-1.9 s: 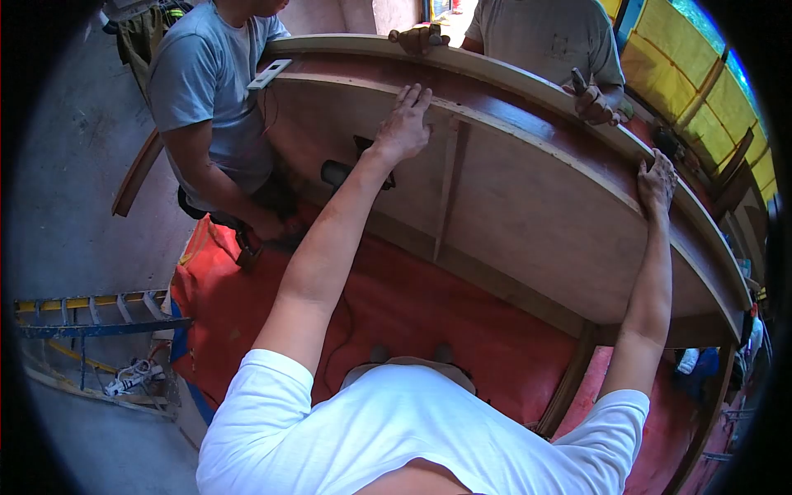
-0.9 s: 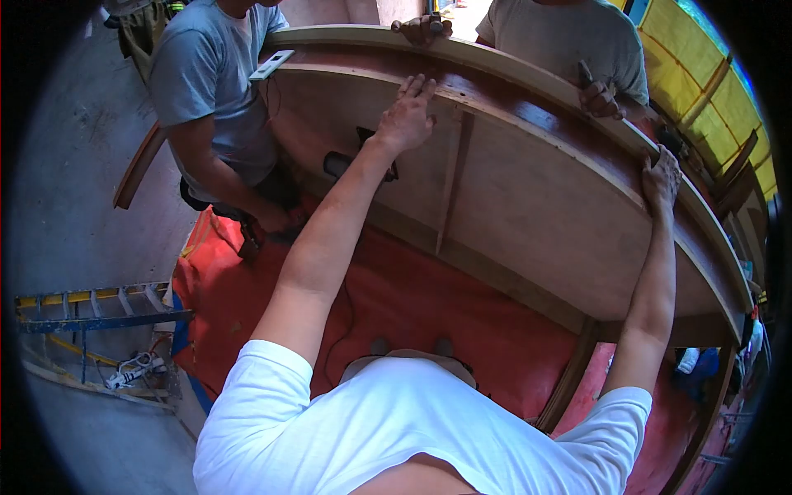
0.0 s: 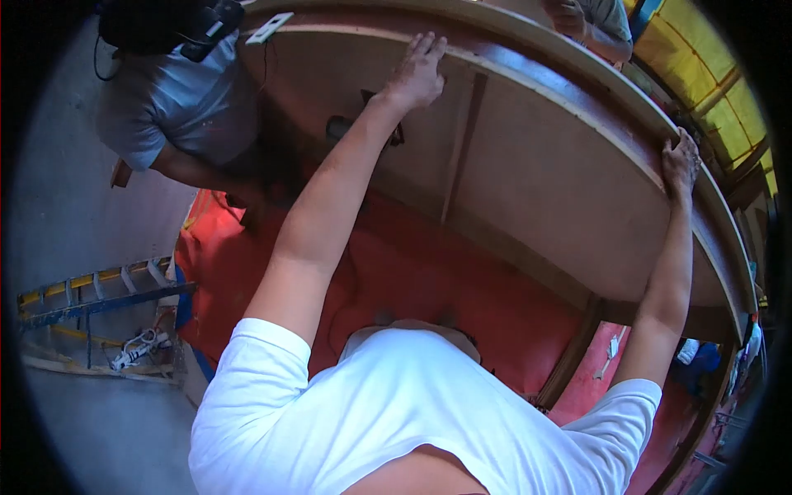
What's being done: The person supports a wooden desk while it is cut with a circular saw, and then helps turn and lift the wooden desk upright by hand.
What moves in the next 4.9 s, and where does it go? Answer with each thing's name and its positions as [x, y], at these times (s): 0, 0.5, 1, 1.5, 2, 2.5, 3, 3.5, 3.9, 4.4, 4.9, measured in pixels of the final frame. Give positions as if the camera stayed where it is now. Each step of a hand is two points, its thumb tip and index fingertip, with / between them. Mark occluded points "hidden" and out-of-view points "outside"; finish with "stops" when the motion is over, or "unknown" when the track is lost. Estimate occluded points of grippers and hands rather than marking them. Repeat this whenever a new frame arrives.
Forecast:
wooden desk: [509, 151] [506, 152] [506, 153] [494, 151] [485, 166] [486, 164] [485, 163] [483, 158] [483, 161] [499, 160] [486, 160]

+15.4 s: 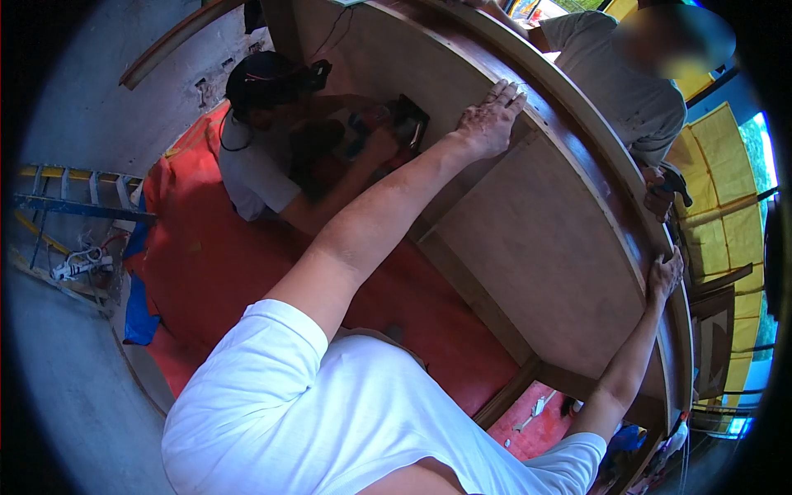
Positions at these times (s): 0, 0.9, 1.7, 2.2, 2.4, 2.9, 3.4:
wooden desk: [510, 209] [509, 212] [509, 212] [512, 210] [510, 211] [474, 178] [448, 156]
left hand: [507, 129]/[522, 95] [507, 128]/[521, 95] [507, 127]/[521, 94] [504, 127]/[521, 95] [504, 124]/[522, 94] [373, 253]/[379, 235] [343, 140]/[349, 132]

